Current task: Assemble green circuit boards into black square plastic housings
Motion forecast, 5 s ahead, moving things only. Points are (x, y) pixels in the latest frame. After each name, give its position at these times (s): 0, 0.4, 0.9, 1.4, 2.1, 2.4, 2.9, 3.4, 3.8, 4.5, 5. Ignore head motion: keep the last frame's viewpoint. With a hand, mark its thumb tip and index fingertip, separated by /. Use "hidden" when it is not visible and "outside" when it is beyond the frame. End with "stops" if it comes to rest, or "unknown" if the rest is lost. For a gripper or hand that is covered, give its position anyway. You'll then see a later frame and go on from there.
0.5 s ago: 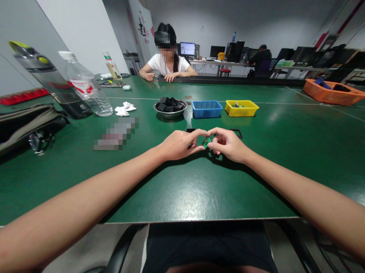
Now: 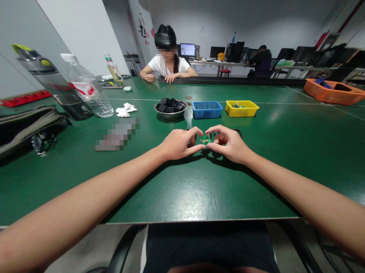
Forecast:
left hand: (204, 147)/(201, 138) (202, 146)/(200, 137) (202, 146)/(200, 137) (202, 146)/(200, 136) (198, 144)/(200, 138) (198, 144)/(199, 139) (201, 141)/(199, 142) stops

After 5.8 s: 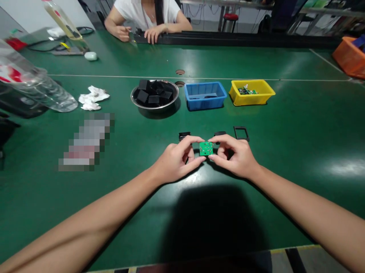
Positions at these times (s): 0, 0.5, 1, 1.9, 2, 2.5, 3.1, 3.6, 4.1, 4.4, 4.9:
left hand: (204, 159)/(204, 144) (204, 157)/(204, 144) (208, 153)/(205, 140) (204, 156)/(207, 143) (204, 156)/(207, 143) (205, 156)/(209, 142) (205, 156)/(210, 142) (211, 162)/(213, 148) (210, 162)/(213, 149) (212, 163)/(210, 149) (209, 159)/(205, 148)
right hand: (209, 157)/(208, 144) (209, 157)/(207, 144) (209, 151)/(209, 138) (210, 156)/(209, 143) (210, 155)/(209, 143) (210, 155)/(208, 142) (210, 157)/(209, 143) (207, 160)/(201, 148) (208, 157)/(206, 159) (209, 160)/(209, 161) (213, 158)/(211, 149)

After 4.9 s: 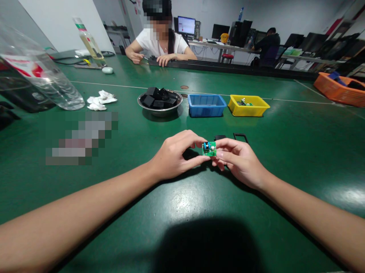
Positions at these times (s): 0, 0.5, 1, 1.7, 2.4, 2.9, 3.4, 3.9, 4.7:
left hand: (210, 159)/(206, 147) (208, 158)/(204, 148) (212, 166)/(201, 153) (208, 159)/(206, 161) (208, 160)/(205, 161) (208, 155)/(207, 153) (210, 150)/(208, 149) (208, 149)/(207, 152) (208, 149)/(206, 153)

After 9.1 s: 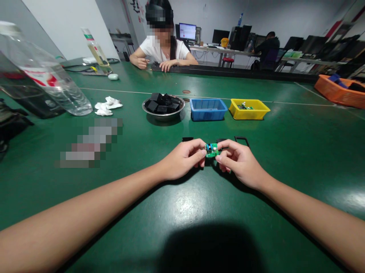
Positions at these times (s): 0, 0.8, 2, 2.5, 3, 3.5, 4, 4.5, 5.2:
left hand: (209, 153)/(208, 157) (210, 153)/(207, 158) (209, 152)/(205, 158) (206, 154)/(202, 158) (205, 154)/(202, 158) (210, 156)/(204, 160) (210, 161)/(208, 158) stops
right hand: (213, 158)/(215, 151) (213, 158)/(215, 152) (213, 150)/(217, 143) unknown

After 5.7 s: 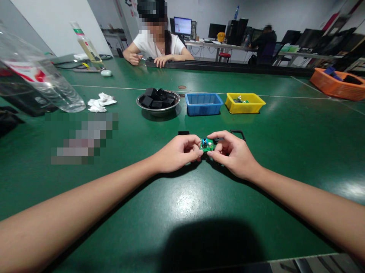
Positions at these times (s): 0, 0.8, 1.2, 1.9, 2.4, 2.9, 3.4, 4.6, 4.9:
left hand: (206, 154)/(202, 154) (206, 154)/(202, 154) (206, 153)/(202, 153) (209, 154)/(204, 152) (212, 162)/(201, 153) (209, 157)/(206, 156) (206, 153)/(205, 156) (205, 153)/(202, 155) (207, 156)/(203, 154)
right hand: (207, 154)/(207, 140) (207, 154)/(206, 140) (207, 154)/(207, 140) (208, 154)/(206, 142) (206, 159)/(207, 146) (205, 161)/(203, 145) (205, 160)/(201, 145) (209, 157)/(206, 143) (208, 156)/(207, 142)

